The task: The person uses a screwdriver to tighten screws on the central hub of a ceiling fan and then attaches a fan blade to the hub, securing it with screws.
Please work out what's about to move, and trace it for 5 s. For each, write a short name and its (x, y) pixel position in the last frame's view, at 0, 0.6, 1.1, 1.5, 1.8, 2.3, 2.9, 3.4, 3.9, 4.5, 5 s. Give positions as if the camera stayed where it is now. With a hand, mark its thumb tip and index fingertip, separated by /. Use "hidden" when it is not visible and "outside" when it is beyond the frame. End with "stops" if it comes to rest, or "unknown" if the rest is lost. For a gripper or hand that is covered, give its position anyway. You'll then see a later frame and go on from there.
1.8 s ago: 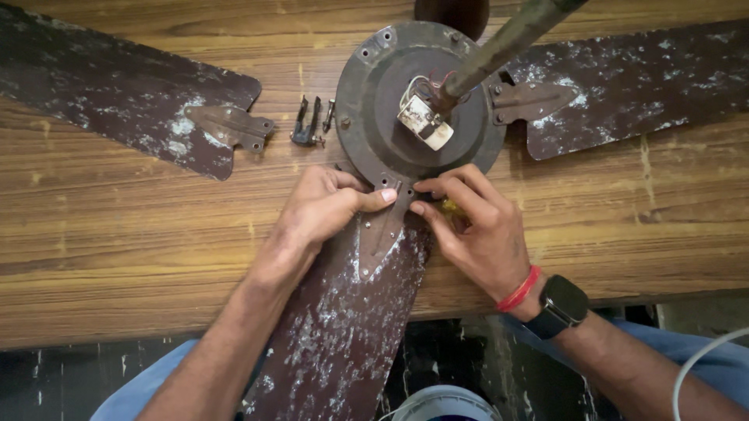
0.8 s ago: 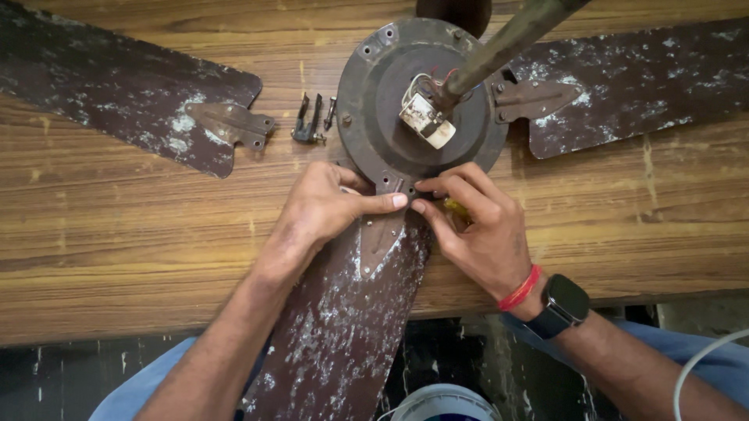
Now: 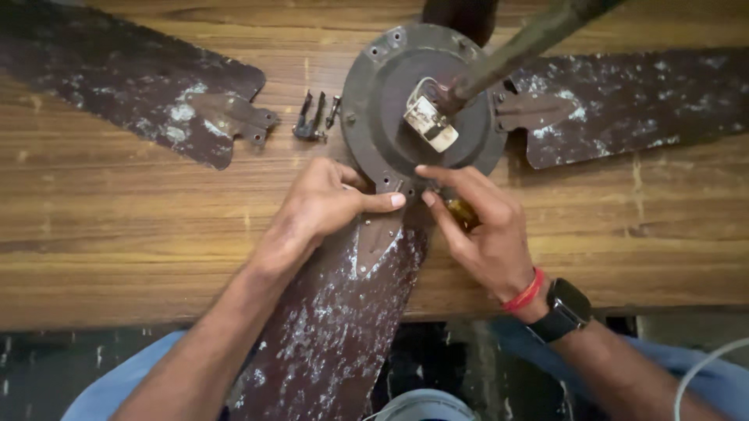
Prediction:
yellow screwdriver: (461, 210) (458, 207) (457, 203) (455, 203) (453, 204) (454, 202) (452, 201) (452, 199) (467, 196) (486, 191) (462, 176)
right hand: (432, 200)/(426, 172) (424, 197)/(415, 174) (420, 191)/(416, 177) (419, 193)/(411, 177) (420, 194)/(409, 176) (417, 193)/(410, 175) (417, 193)/(411, 175) (416, 192)/(412, 174) (462, 176)/(432, 156) (497, 172)/(454, 144) (481, 162)/(498, 149)

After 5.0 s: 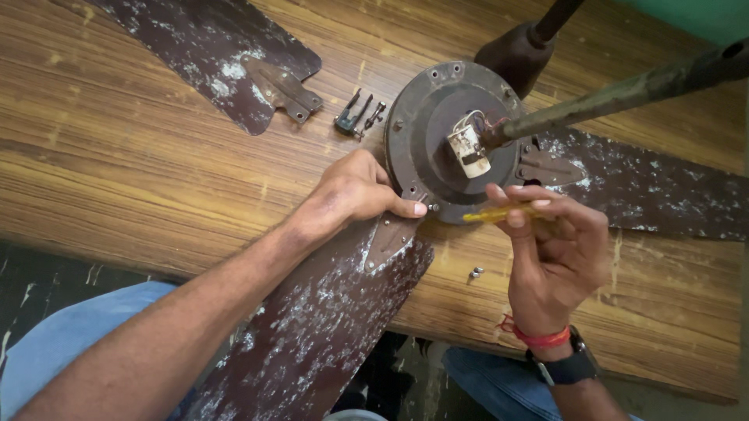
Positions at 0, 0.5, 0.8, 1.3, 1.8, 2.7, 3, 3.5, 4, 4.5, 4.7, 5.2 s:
yellow screwdriver: (497, 214) (483, 212) (480, 213) (473, 214) (470, 214) stops
right hand: (517, 206)/(539, 199) (489, 218)/(515, 221) (483, 221)/(506, 223) (476, 223)/(497, 224) (480, 225)/(500, 197) (481, 224)/(499, 211) (478, 225)/(498, 214) (486, 226)/(499, 218) (482, 226)/(501, 216) (482, 226)/(503, 222) (482, 227)/(504, 221) (486, 232)/(507, 227)

